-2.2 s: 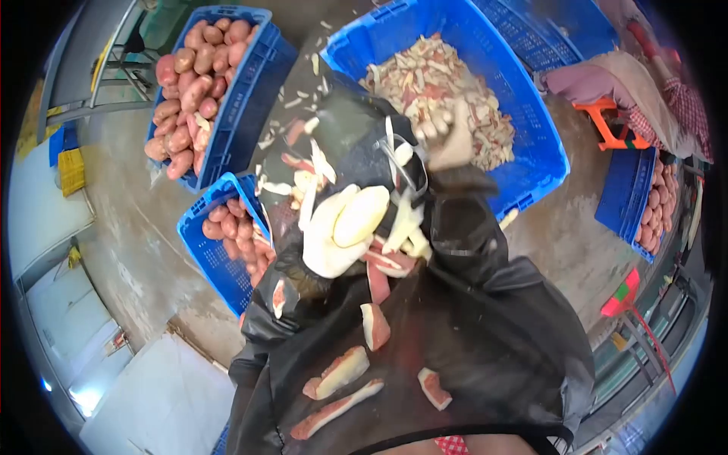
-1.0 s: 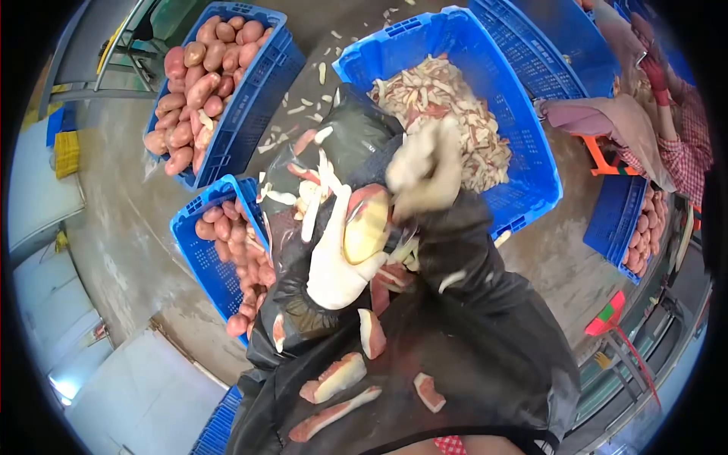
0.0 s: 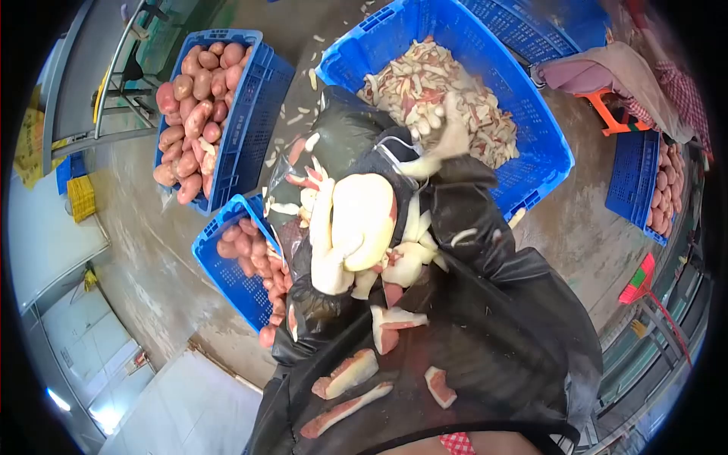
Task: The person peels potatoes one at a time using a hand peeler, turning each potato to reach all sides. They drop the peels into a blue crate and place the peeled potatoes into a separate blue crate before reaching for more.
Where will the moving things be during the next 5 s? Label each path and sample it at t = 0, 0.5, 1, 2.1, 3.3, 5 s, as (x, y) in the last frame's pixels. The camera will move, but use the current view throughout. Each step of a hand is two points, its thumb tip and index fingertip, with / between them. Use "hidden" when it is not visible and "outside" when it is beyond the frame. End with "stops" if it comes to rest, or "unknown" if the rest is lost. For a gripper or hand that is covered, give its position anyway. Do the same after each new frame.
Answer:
metal Y-shaped peeler: (409, 148) (405, 170) (372, 212) (390, 177) (414, 192) (347, 211)
large red-skinned potato: (364, 220) (352, 222) (354, 212) (347, 210) (391, 231) (99, 229)
left hand: (356, 239)/(332, 189) (323, 218)/(362, 207) (375, 252)/(335, 189) (327, 216)/(348, 190) (396, 240)/(374, 211) (105, 222)/(101, 220)
right hand: (457, 97)/(441, 116) (455, 97)/(442, 119) (437, 116)/(427, 147) (431, 93)/(417, 124) (435, 120)/(429, 143) (337, 134)/(337, 158)

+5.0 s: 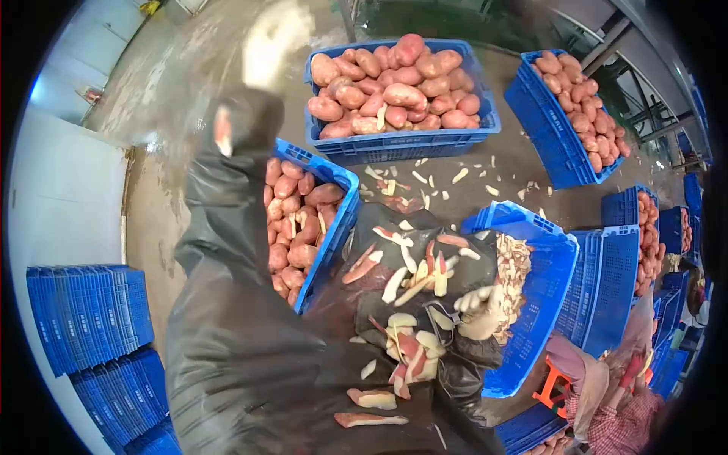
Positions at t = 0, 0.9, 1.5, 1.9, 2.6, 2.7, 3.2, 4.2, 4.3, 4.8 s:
metal Y-shaped peeler: (448, 320) (488, 320) (467, 334) (468, 331) (475, 324) (497, 314) (489, 336) (481, 326) (492, 324) (466, 335)
left hand: (304, 34)/(301, 25) (453, 354)/(459, 325) (453, 336)/(450, 318) (457, 354)/(468, 311) (461, 325)/(463, 302) (462, 322)/(462, 305) (454, 301)/(459, 329) (463, 361)/(471, 340) (468, 356)/(475, 326) (445, 352)/(467, 314)
right hand: (499, 288)/(482, 295) (545, 321)/(525, 329) (534, 327)/(517, 327) (524, 314)/(511, 315) (534, 315)/(519, 312) (537, 317)/(523, 316) (540, 328)/(521, 327) (534, 313)/(521, 311) (536, 318)/(527, 317) (533, 309)/(517, 309)

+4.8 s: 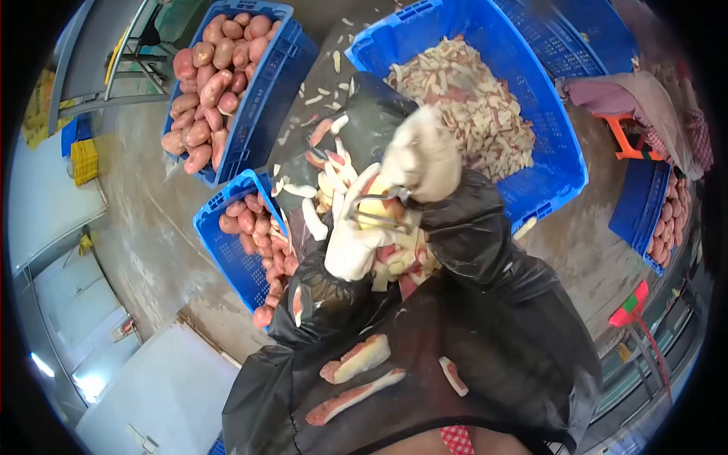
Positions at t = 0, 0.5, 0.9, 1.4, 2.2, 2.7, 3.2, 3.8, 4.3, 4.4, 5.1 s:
metal Y-shaped peeler: (390, 199) (406, 171) (398, 205) (416, 161) (399, 212) (422, 156) (436, 150) (372, 161) (349, 168) (355, 167) (438, 149)
red-skinned potato: (380, 205) (381, 206) (386, 221) (387, 215) (384, 222) (386, 213) (350, 230) hidden hidden hidden hidden
red-skinned potato: hidden hidden hidden hidden hidden hidden hidden hidden (241, 242) (242, 238) (402, 205)
left hand: (389, 235)/(378, 175) (361, 205)/(365, 168) (392, 246)/(391, 191) (392, 247)/(391, 179) (366, 202)/(380, 180) (403, 240)/(386, 200) (343, 208)/(344, 178) (254, 252)/(250, 249) (239, 240)/(240, 238) (244, 243)/(243, 234) (419, 232)/(385, 180)
right hand: (440, 90)/(422, 112) (464, 91)/(443, 110) (430, 109)/(411, 132) (462, 99)/(442, 122) (473, 105)/(447, 131) (467, 89)/(447, 109) (474, 83)/(463, 100) (374, 92)/(351, 105) (341, 99)/(323, 117) (346, 88)/(332, 112) (503, 98)/(489, 118)

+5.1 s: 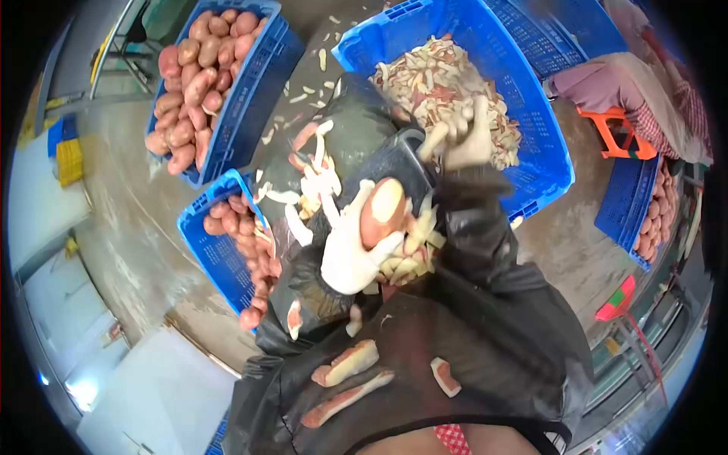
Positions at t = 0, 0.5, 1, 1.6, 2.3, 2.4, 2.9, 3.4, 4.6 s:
metal Y-shaped peeler: (421, 154) (384, 190) (384, 190) (403, 140) (428, 182) (425, 130) (405, 84) (400, 88) (361, 196)
red-skinned potato: (382, 213) (368, 205) (373, 212) (365, 188) (346, 213) (355, 197) (346, 184) (344, 158) (358, 210)
left hand: (400, 241)/(365, 187) (336, 208)/(355, 198) (401, 233)/(370, 179) (379, 219)/(352, 160) (304, 204)/(348, 189) (319, 198)/(367, 195) (350, 172)/(357, 178) (362, 170)/(351, 147) (375, 218)/(346, 179)
right hand: (489, 101)/(474, 122) (448, 115)/(436, 150) (419, 102)/(404, 139) (458, 78)/(442, 104) (423, 99)/(417, 123) (448, 72)/(434, 90) (422, 70)/(416, 84) (456, 48)/(436, 52) (406, 100)/(382, 125)

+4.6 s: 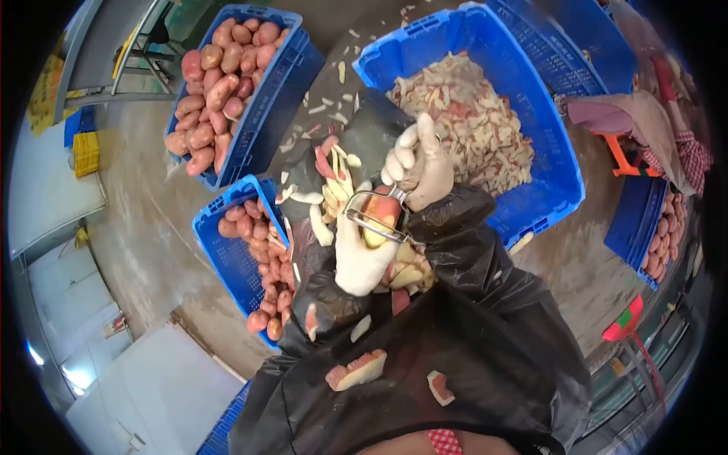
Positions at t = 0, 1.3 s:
metal Y-shaped peeler: (384, 205) (393, 189)
left hand: (396, 227)/(371, 188) (365, 224)/(380, 187)
right hand: (429, 116)/(407, 139) (443, 107)/(425, 123)

